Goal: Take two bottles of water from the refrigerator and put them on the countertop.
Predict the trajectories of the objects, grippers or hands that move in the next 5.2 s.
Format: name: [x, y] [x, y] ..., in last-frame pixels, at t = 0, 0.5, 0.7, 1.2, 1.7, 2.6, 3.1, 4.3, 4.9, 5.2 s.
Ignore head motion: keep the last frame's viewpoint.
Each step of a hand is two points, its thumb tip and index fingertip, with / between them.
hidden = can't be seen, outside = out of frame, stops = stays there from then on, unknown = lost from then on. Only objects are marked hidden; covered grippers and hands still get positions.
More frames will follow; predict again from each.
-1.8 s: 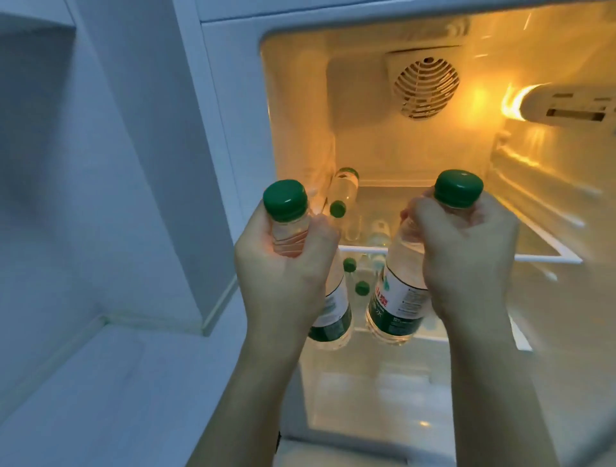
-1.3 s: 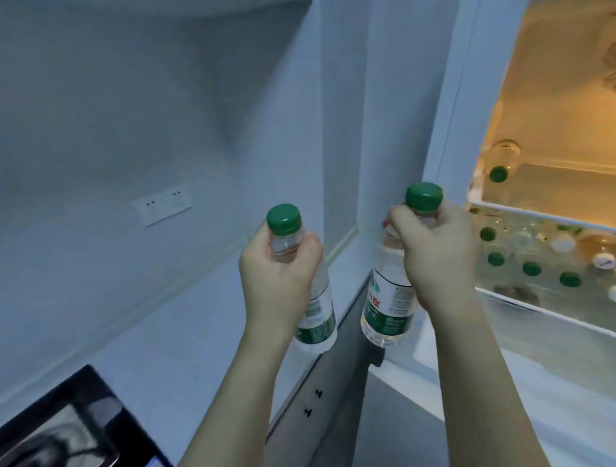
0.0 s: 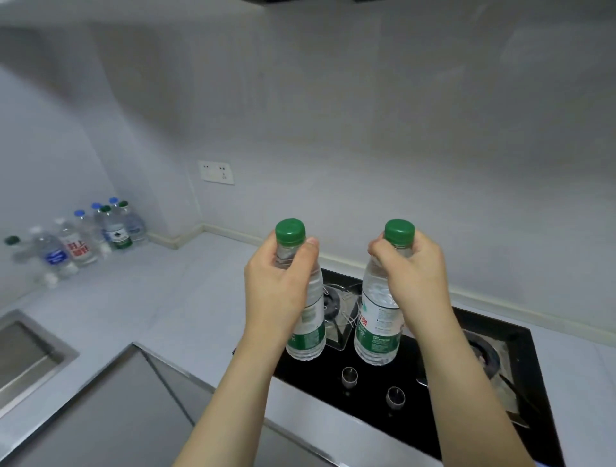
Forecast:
green-capped water bottle: [301, 294] [121, 267] [66, 271] [60, 249] [69, 235] [30, 241] [56, 235] [75, 244] [67, 241] [67, 241]
green-capped water bottle: [384, 297] [199, 262] [142, 261] [129, 231] [117, 222] [68, 224] [81, 229] [92, 235] stops
left hand: [311, 238]/[308, 251] [130, 220]/[134, 233] [77, 227]/[77, 238] [75, 218]/[77, 222] [78, 214]/[72, 212] [42, 231]/[37, 227] [67, 230]/[60, 225] [82, 249]/[73, 247] [86, 219]/[76, 214] [134, 211]/[129, 203]
right hand: [371, 244]/[378, 249] [197, 215]/[200, 215] [142, 217]/[145, 220] [122, 207]/[128, 206] [109, 203]/[116, 203] [62, 215]/[66, 211] [73, 221]/[76, 222] [96, 228]/[101, 238] [121, 215]/[139, 213] [158, 212]/[177, 206]

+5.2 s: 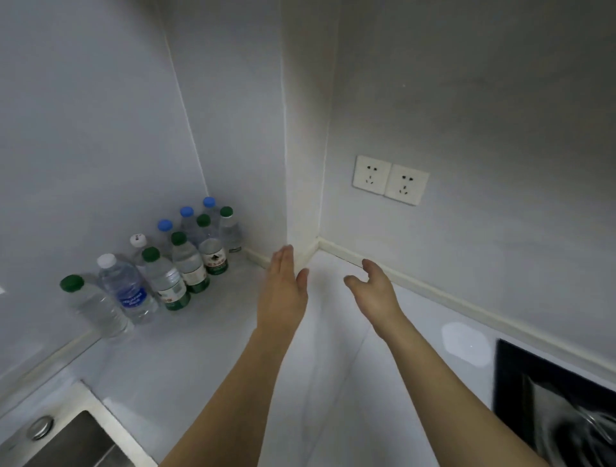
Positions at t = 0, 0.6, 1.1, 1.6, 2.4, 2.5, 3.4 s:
left hand: [302, 266]/[286, 244] [549, 361]/[537, 322] outside unknown
right hand: [348, 274]/[366, 256] outside unknown

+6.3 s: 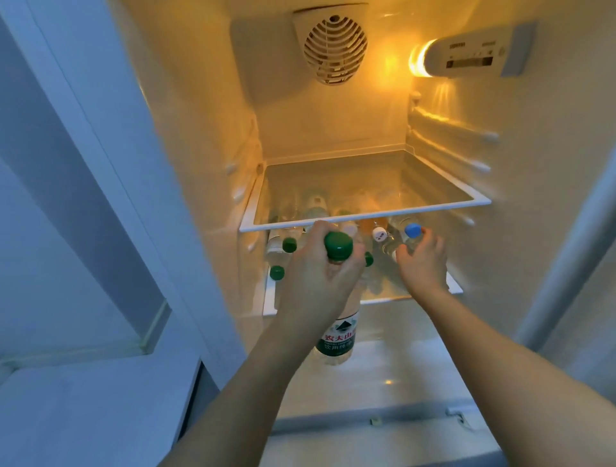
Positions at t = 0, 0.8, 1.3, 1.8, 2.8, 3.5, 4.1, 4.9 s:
green-capped water bottle: [338, 303] [341, 295] [348, 307] [348, 313] [250, 407] outside hidden hidden
blue-capped water bottle with blue label: [405, 227] [409, 233] [417, 242] [427, 253] [343, 335] outside hidden hidden
left hand: [362, 239]/[347, 243] [355, 251]/[346, 255] [360, 257]/[350, 260] [358, 259]/[347, 260] [257, 340]/[244, 345] unknown
right hand: [404, 245]/[423, 230] [408, 228]/[413, 243] unknown

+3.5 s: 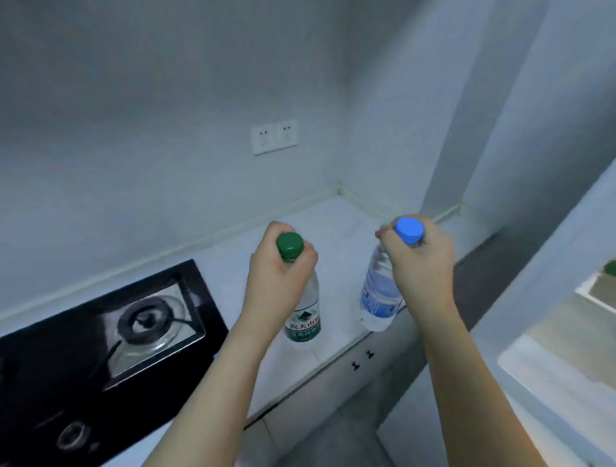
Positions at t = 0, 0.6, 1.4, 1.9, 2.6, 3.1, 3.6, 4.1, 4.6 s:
green-capped water bottle: [300, 292] outside hidden hidden hidden hidden hidden hidden hidden
blue-capped water bottle with blue label: [387, 279] [65, 377] hidden hidden hidden hidden hidden hidden hidden
left hand: [307, 247]/[298, 245] outside unknown
right hand: [381, 228]/[388, 237] [21, 321]/[34, 327] unknown

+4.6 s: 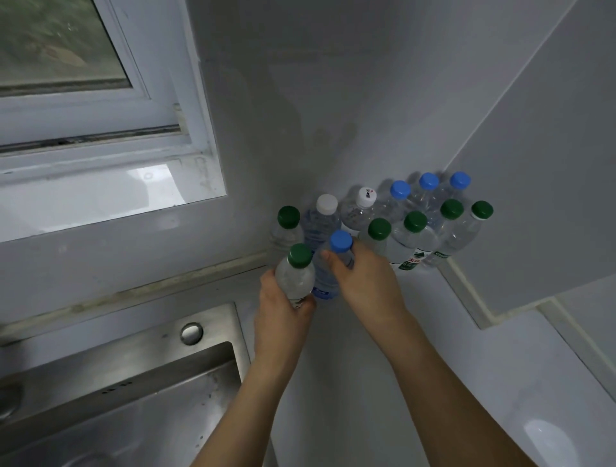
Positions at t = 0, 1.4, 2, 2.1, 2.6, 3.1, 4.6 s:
left hand: [311, 294]/[287, 273] outside unknown
right hand: [327, 247]/[336, 247] outside unknown

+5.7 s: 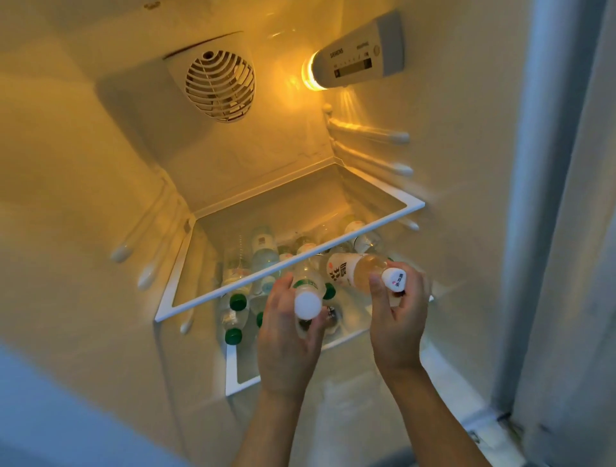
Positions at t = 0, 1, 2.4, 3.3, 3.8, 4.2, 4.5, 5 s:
clear bottle with plain white cap: [308, 284] [307, 331] hidden hidden hidden hidden hidden hidden
pale yellow drink bottle with printed white cap: [361, 271] [377, 301] hidden hidden hidden hidden hidden hidden
left hand: [324, 304]/[293, 278] [314, 290]/[308, 293] unknown
right hand: [375, 270]/[386, 263] [393, 254]/[400, 256] unknown

